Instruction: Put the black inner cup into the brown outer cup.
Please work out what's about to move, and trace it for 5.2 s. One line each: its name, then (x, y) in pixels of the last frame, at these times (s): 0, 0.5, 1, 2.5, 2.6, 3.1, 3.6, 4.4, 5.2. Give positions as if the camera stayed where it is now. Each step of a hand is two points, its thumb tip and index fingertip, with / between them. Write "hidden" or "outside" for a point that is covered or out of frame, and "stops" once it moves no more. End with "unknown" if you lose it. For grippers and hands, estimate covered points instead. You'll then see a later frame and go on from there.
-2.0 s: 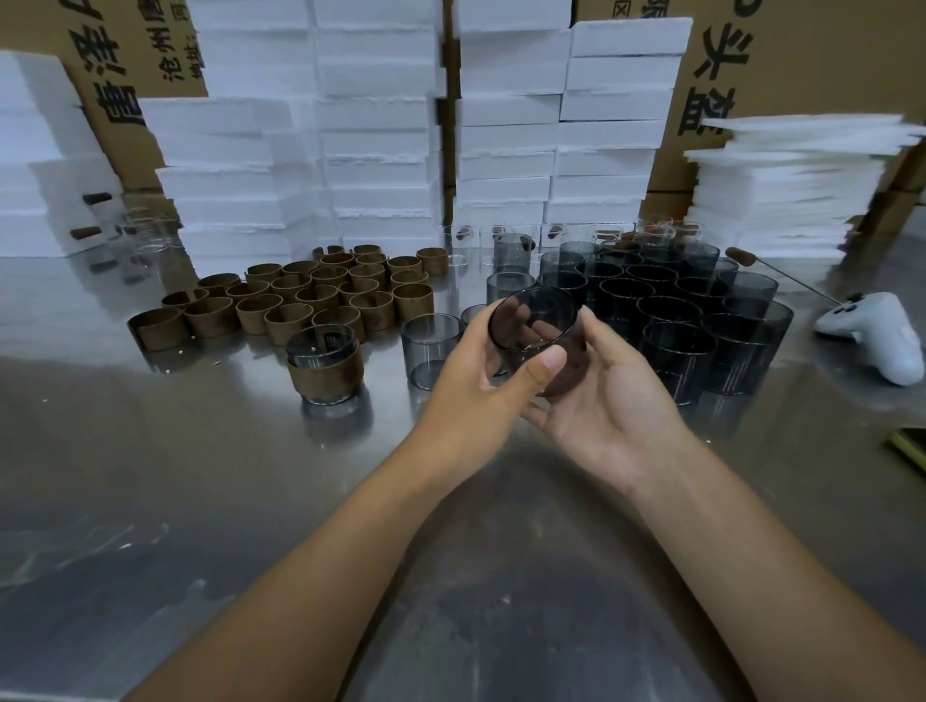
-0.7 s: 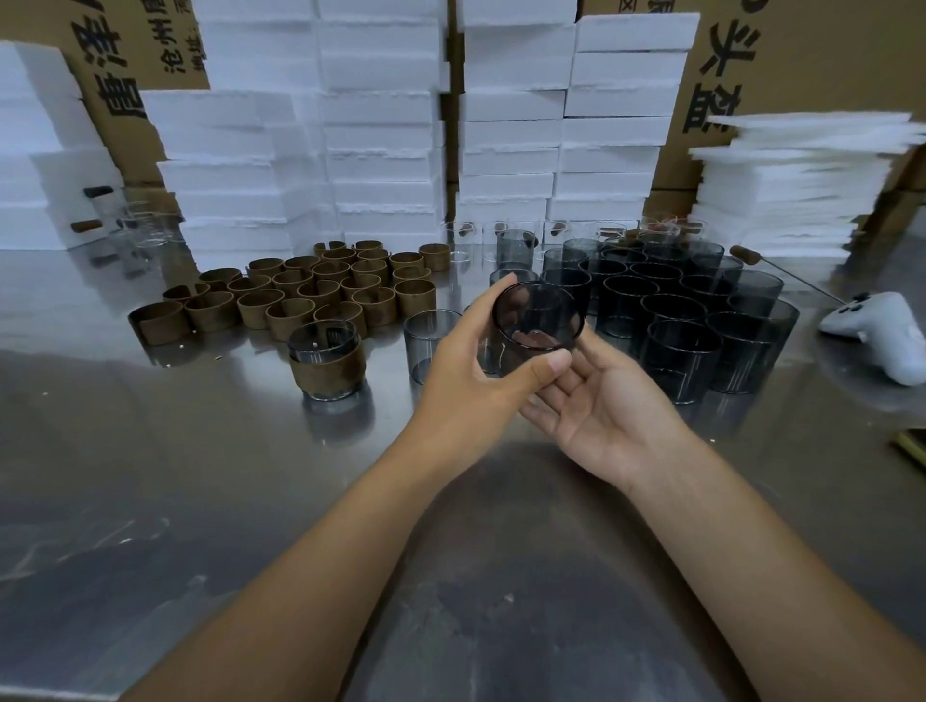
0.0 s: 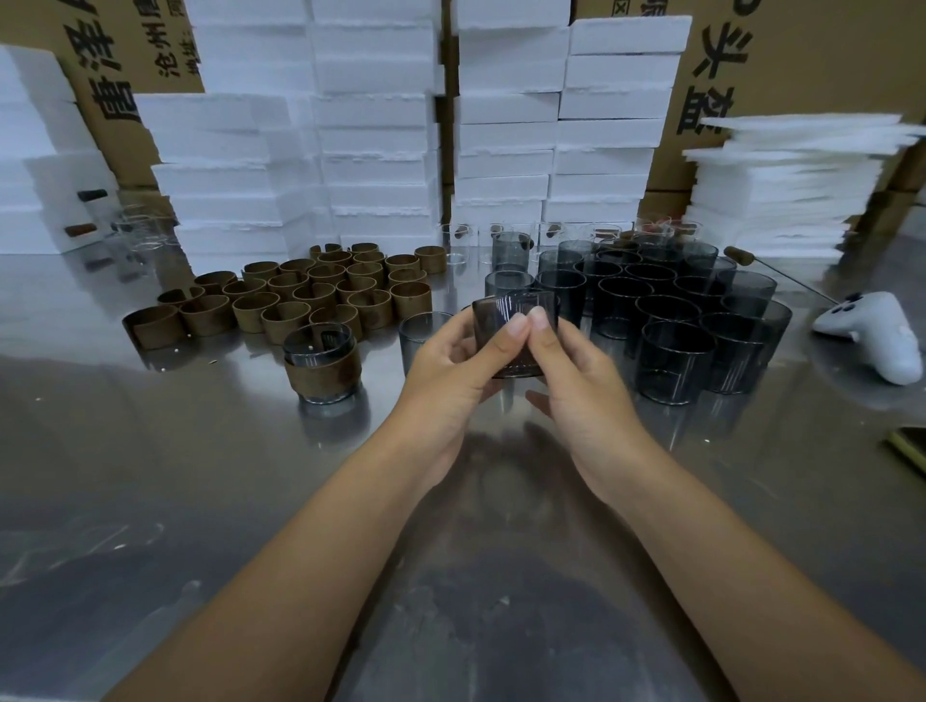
smoky black ribbed glass cup: (515, 334) (517, 325) (522, 319) (526, 315) (527, 315) (526, 330) (531, 324) (531, 324) (496, 324)
left hand: (533, 324)/(527, 314) (506, 318)/(530, 322) (491, 302)/(530, 316) (489, 307)/(532, 320) (489, 307)/(527, 322) (511, 318)/(532, 333) (502, 309)/(534, 320) (513, 322)/(543, 329) (457, 288)/(505, 309)
right hand: (525, 313)/(497, 319) (549, 306)/(521, 299) (552, 304)/(503, 324) (558, 296)/(501, 321) (551, 295)/(503, 322) (523, 320)/(506, 318) (563, 297)/(521, 311) (560, 303)/(525, 312) (490, 354)/(511, 296)

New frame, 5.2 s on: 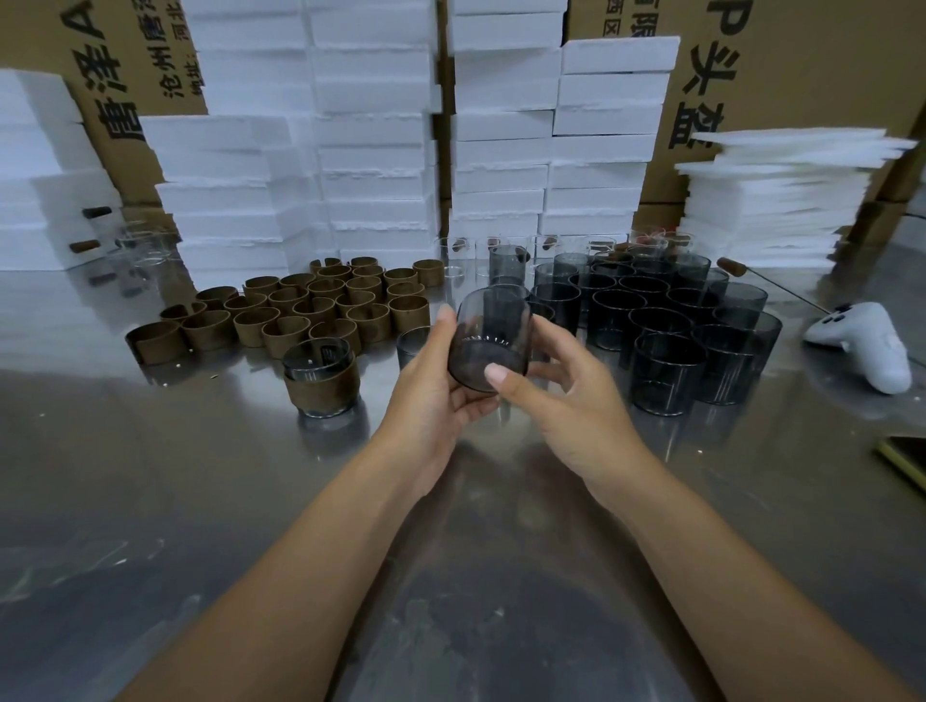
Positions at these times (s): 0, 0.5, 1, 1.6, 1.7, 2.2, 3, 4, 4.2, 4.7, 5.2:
smoky black ribbed glass cup: (491, 339) (511, 324) (535, 312) (535, 309) (534, 309) (537, 332) (529, 366) (537, 352) (540, 345) (537, 343) (532, 339)
brown outer cup sleeve: (334, 334) (334, 334) hidden hidden hidden (518, 249) (546, 315) (546, 326) (550, 325) (542, 325) (535, 328)
left hand: (452, 304)/(500, 324) (508, 332)/(513, 350) (415, 271)/(420, 264) (372, 332)/(357, 314) (371, 329)/(364, 320) (493, 270)/(508, 253) (531, 306)/(520, 275) (547, 341)/(528, 292) (557, 347)/(546, 312) (526, 319)/(540, 311) (512, 315)/(534, 311)
right hand: (485, 368)/(505, 311) (515, 334)/(515, 329) (545, 322)/(521, 335) (558, 318)/(522, 332) (556, 319)/(523, 334) (551, 324)/(533, 338) (574, 305)/(517, 321) (563, 321)/(537, 319) (567, 322)/(542, 320) (554, 320)/(536, 313) (554, 320)/(531, 312)

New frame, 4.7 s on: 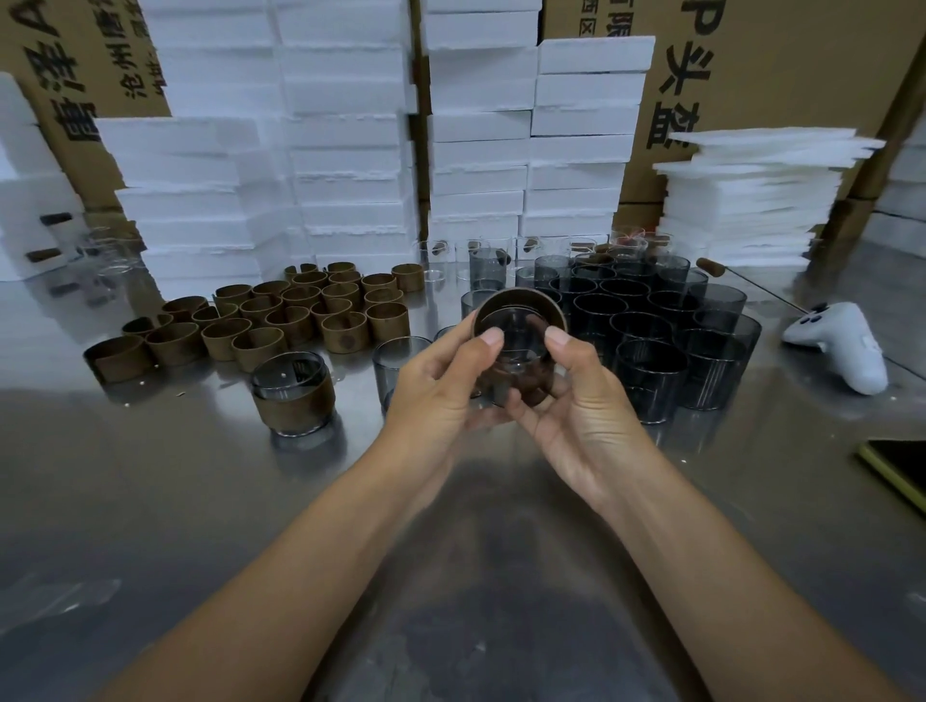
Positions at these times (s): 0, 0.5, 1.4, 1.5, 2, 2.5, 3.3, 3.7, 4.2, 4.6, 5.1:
smoky black ribbed glass cup: (515, 358) (498, 355) (493, 344) (492, 344) (489, 345) (510, 362) (535, 390) (540, 379) (562, 356) stops
brown outer cup sleeve: (519, 342) (495, 347) (483, 361) (482, 362) (483, 361) (489, 355) (531, 401) (534, 392) (569, 372) stops
smoky black ribbed glass cup: (398, 369) (398, 369) (398, 369) (398, 369) (398, 369) (398, 369) (398, 369) (398, 369) (398, 375) (399, 343) (488, 359)
left hand: (504, 333)/(518, 323) (488, 329)/(512, 324) (479, 343)/(495, 328) (476, 347)/(489, 329) (470, 342)/(501, 335) (503, 372)/(493, 306) (477, 393)/(489, 346) (430, 356)/(435, 334) (421, 386)/(414, 370) (422, 350)/(413, 343) (510, 369)/(500, 355)
right hand: (533, 333)/(514, 326) (533, 334)/(509, 324) (557, 322)/(495, 329) (556, 324)/(500, 331) (550, 327)/(513, 331) (577, 312)/(489, 331) (513, 398)/(562, 366) (530, 392)/(569, 343) (572, 381)/(563, 370) (528, 381)/(532, 355) (459, 395)/(496, 336)

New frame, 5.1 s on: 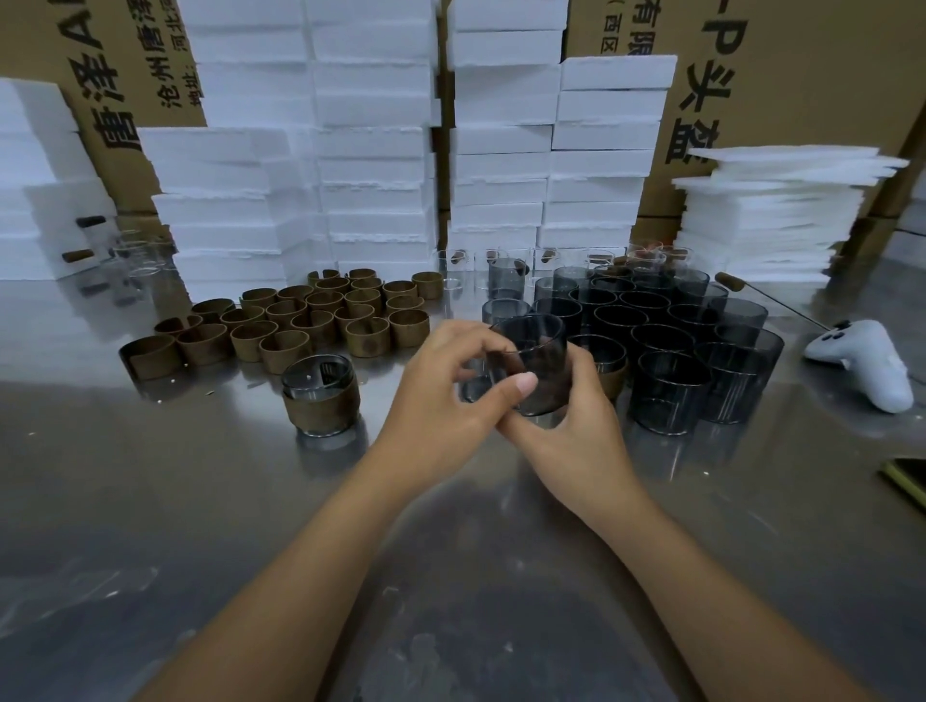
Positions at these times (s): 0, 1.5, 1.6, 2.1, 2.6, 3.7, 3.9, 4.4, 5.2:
smoky black ribbed glass cup: (528, 365) (534, 383) (532, 384) (518, 395) (529, 398) (560, 379) (551, 380) (537, 385) (558, 377)
left hand: (537, 376)/(529, 363) (519, 352)/(524, 317) (515, 342)/(523, 317) (493, 336)/(532, 322) (510, 347)/(552, 346) (502, 341)/(531, 332) (503, 339)/(532, 325) (517, 325)/(548, 315) (503, 330)/(543, 329)
right hand: (485, 401)/(521, 344) (487, 404)/(529, 355) (487, 408)/(526, 358) (481, 438)/(507, 371) (476, 434)/(504, 373) (511, 391)/(545, 364) (507, 397)/(538, 369) (480, 415)/(513, 374) (509, 399)/(545, 373)

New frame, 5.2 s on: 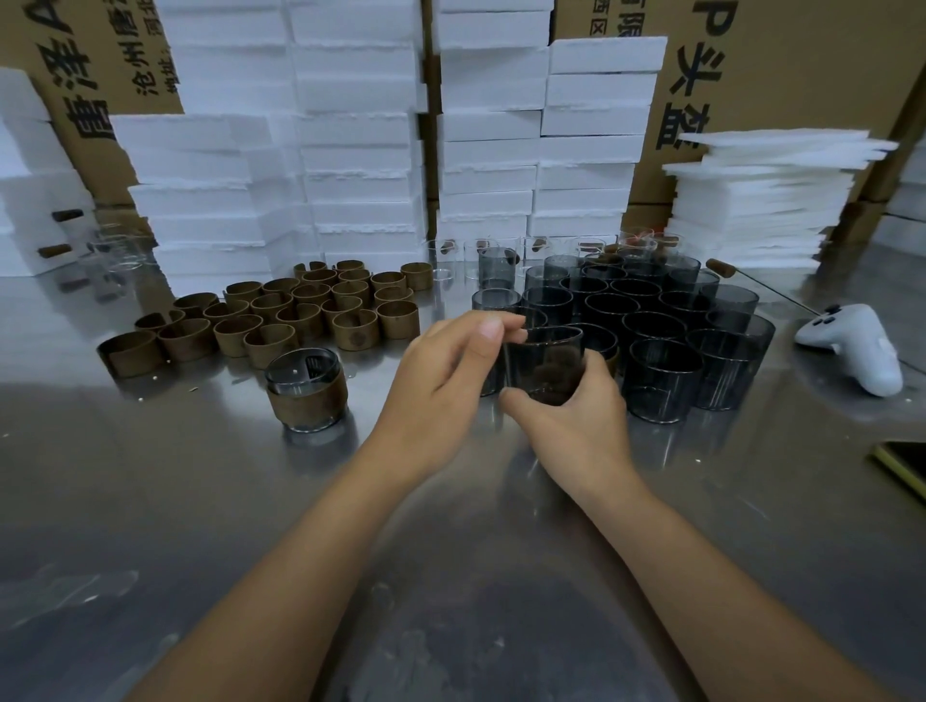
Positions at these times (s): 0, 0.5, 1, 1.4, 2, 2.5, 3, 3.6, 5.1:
smoky black ribbed glass cup: (544, 365) (525, 366) (502, 352) (515, 359) (525, 353) (518, 351) (526, 353) (529, 349) (495, 355)
left hand: (490, 319)/(532, 317) (541, 371)/(519, 323) (515, 357)/(505, 317) (540, 376)/(516, 320) (541, 379)/(521, 315) (532, 382)/(518, 315) (539, 392)/(521, 319) (536, 371)/(523, 314) (502, 329)/(520, 338)
right hand: (499, 389)/(535, 363) (481, 395)/(512, 350) (486, 402)/(532, 325) (546, 354)/(526, 357) (553, 338)/(494, 346) (554, 342)/(483, 376) (546, 354)/(512, 361) (553, 336)/(487, 341) (507, 332)/(482, 341)

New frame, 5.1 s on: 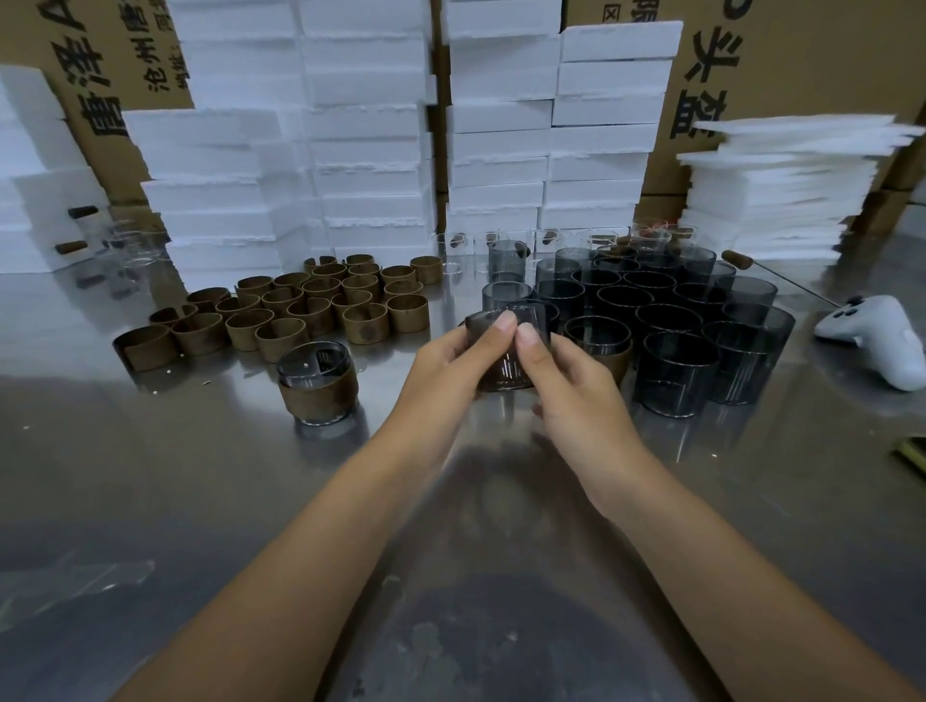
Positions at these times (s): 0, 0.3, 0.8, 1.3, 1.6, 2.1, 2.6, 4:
smoky black ribbed glass cup: (506, 347) (517, 342) (522, 328) (528, 326) (531, 341) (527, 331) (531, 331) (524, 337)
right hand: (519, 325)/(494, 334) (534, 322)/(505, 336) (563, 311)/(526, 322) (553, 305)/(497, 325) (528, 327)/(532, 301) (557, 313)/(524, 302) (570, 303)/(502, 326) (546, 323)/(543, 305)

